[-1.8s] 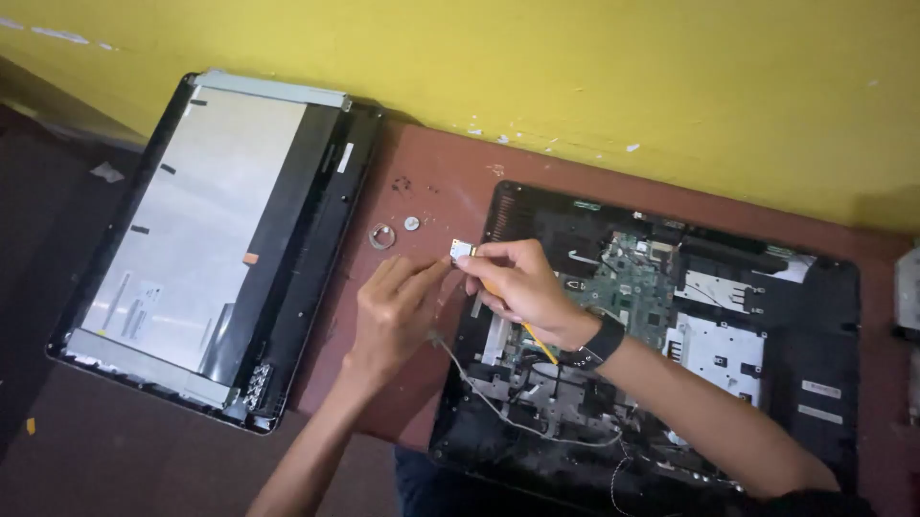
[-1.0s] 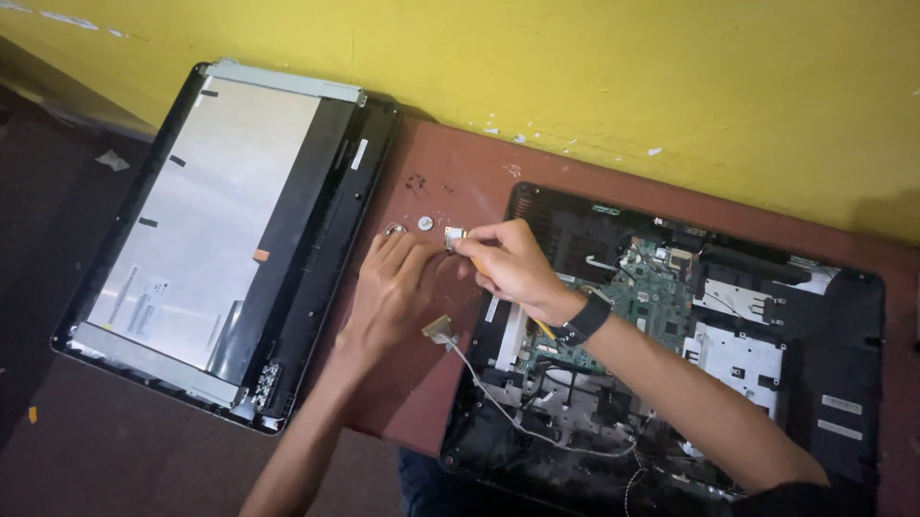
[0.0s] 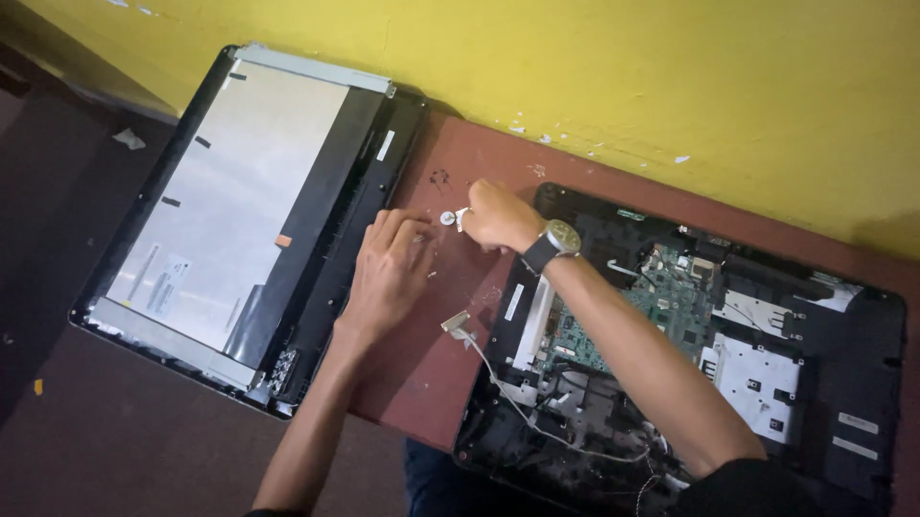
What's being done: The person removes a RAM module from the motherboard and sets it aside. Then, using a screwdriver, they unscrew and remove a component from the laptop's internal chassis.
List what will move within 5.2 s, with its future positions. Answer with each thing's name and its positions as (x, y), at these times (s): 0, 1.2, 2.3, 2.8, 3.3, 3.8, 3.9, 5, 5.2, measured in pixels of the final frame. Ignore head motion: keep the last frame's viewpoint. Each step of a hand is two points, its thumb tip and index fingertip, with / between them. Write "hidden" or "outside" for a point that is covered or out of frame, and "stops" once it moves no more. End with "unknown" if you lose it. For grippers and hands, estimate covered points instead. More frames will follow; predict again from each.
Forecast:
orange and red screwdriver: hidden (563, 225) (840, 325) (771, 342) (698, 384) (696, 370) (695, 369) (703, 365) (703, 364)
left hand: (432, 244)/(433, 242) (456, 226)/(450, 222) (610, 333)/(609, 309) (615, 371)/(636, 334) (635, 398)/(649, 351) (643, 391)/(655, 339) (647, 397)/(649, 359) (639, 355)/(628, 350) (636, 343)/(632, 343)
right hand: (466, 223)/(481, 238) (541, 242)/(535, 224) (816, 346)/(821, 286) (737, 335)/(742, 320) (685, 366)/(662, 349) (665, 354)/(682, 359) (667, 352)/(687, 363) (674, 350)/(699, 361) (674, 349)/(702, 361)

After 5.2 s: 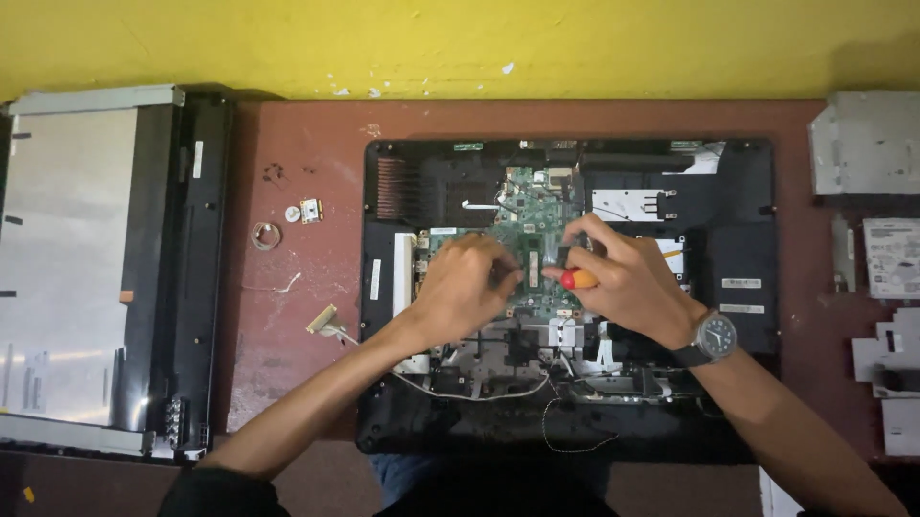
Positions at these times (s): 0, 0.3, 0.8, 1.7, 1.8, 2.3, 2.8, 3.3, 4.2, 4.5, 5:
orange and red screwdriver: (582, 279) (583, 278) (582, 278) (588, 275) (587, 273) (582, 275) (594, 261) (803, 307) (657, 303) (637, 304) (644, 307)
green RAM module: (532, 269) (534, 268) (516, 263) (271, 284) (271, 283) (259, 281) (263, 342) stops
left hand: (514, 279)/(513, 280) (518, 271)/(520, 274) (499, 271)/(506, 271) (241, 297)/(254, 303) (245, 291)/(251, 297) (236, 300)/(231, 309) (437, 384)/(421, 345) (540, 428)/(557, 345) (553, 461)/(572, 406) (556, 462)/(568, 407) (579, 308)/(590, 298)
right hand: (551, 274)/(581, 276) (553, 275)/(580, 276) (553, 274)/(581, 275) (551, 280)/(582, 269) (551, 278)/(585, 269) (544, 277)/(582, 274) (548, 252)/(564, 258) (838, 334)/(771, 243) (638, 291)/(681, 269) (621, 295)/(661, 281) (627, 309)/(681, 292)

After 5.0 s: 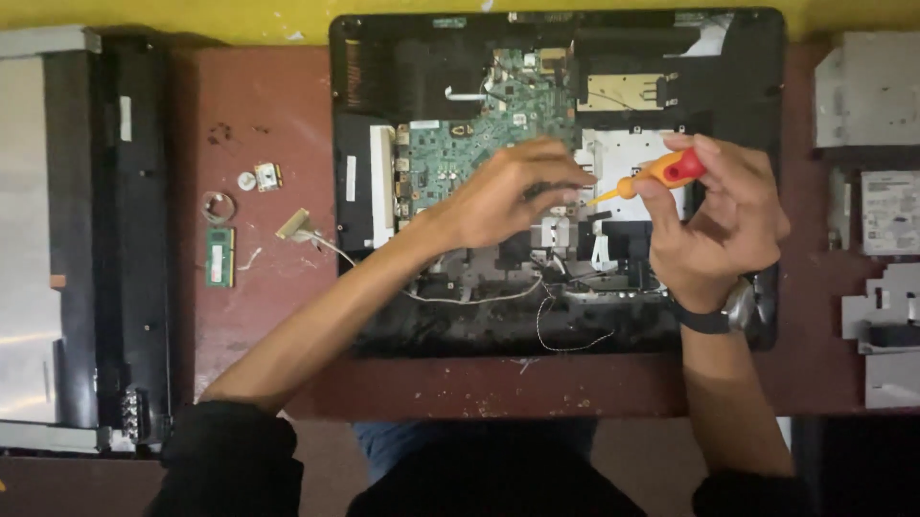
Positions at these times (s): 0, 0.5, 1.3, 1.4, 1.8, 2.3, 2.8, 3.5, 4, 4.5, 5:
orange and red screwdriver: (658, 175) (643, 177) (626, 187) (625, 191) (624, 187) (623, 189) (618, 199) (618, 208) (623, 200) stops
left hand: (580, 198)/(591, 186) (565, 207)/(586, 203) (561, 212)/(587, 200) (558, 212)/(587, 203) (561, 212)/(589, 203) (558, 213)/(587, 205) (565, 212)/(587, 206) stops
right hand: (638, 182)/(703, 147) (617, 191)/(674, 155) (633, 184)/(652, 170) (631, 188)/(652, 177) (621, 195)/(647, 176) (622, 191)/(645, 179) (623, 206)/(643, 179) (627, 227)/(640, 207) (627, 222)/(650, 197) (626, 201)/(639, 193) (625, 201)/(640, 193)

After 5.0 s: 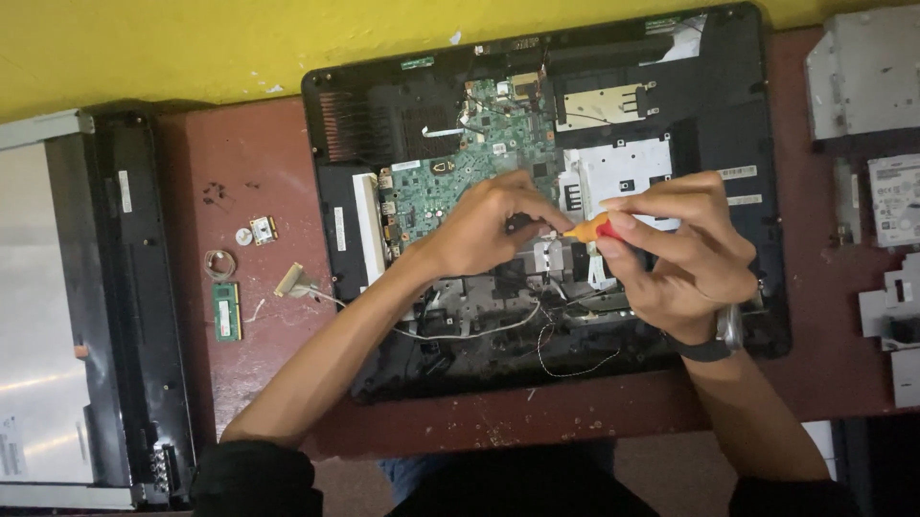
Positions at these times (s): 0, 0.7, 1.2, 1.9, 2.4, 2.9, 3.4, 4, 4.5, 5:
right hand: (602, 229)/(614, 222) (595, 237)/(612, 223) (611, 235)/(613, 225) (603, 250)/(612, 235) (613, 234)/(619, 230) (621, 229)/(621, 223) (617, 230)/(628, 218) (614, 239)/(621, 231) (623, 231)/(623, 226) (617, 237)/(628, 216)

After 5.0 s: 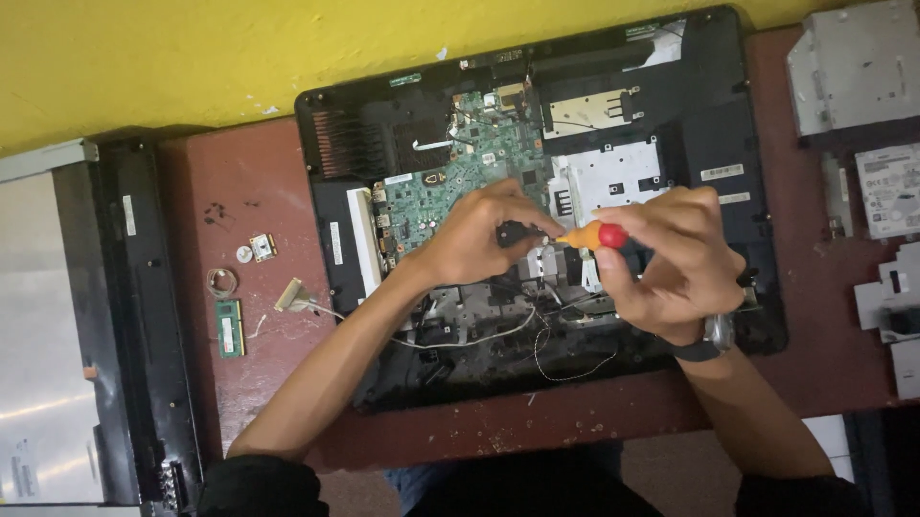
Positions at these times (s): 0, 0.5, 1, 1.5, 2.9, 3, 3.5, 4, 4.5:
right hand: (604, 241)/(612, 220) (602, 243)/(614, 224) (604, 246)/(619, 227) (599, 241)/(611, 237) (595, 252)/(603, 240) (605, 243)/(609, 238) (599, 260)/(604, 243) (591, 256)/(600, 245) (594, 244)/(593, 233)

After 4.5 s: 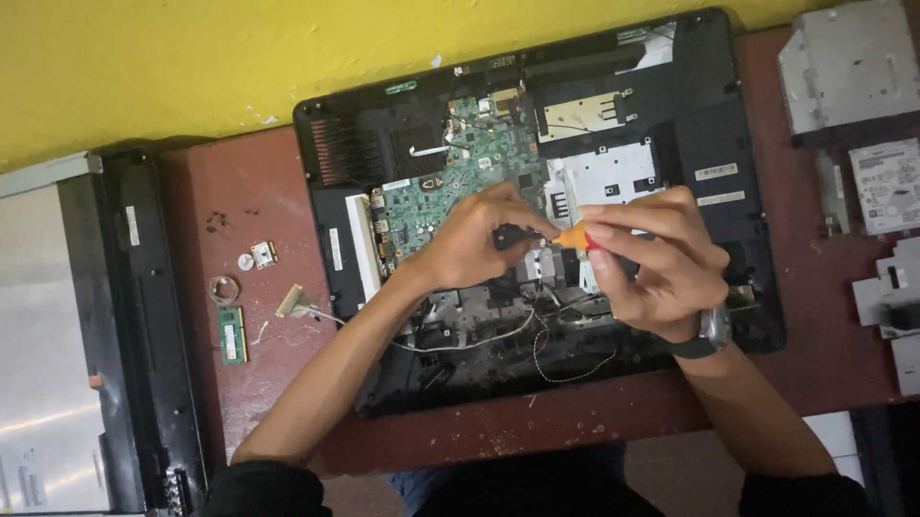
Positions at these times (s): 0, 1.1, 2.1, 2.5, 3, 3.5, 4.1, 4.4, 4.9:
left hand: (534, 244)/(561, 235) (534, 246)/(559, 238) (535, 246)/(561, 237) (534, 246)/(560, 238) (535, 259)/(560, 240) (537, 255)/(558, 238) (530, 263)/(562, 237) (534, 257)/(561, 237) (537, 258)/(559, 243)
right hand: (588, 244)/(586, 233) (588, 256)/(591, 244) (588, 252)/(597, 247) (587, 252)/(602, 245) (582, 272)/(593, 258) (577, 274)/(592, 255) stops

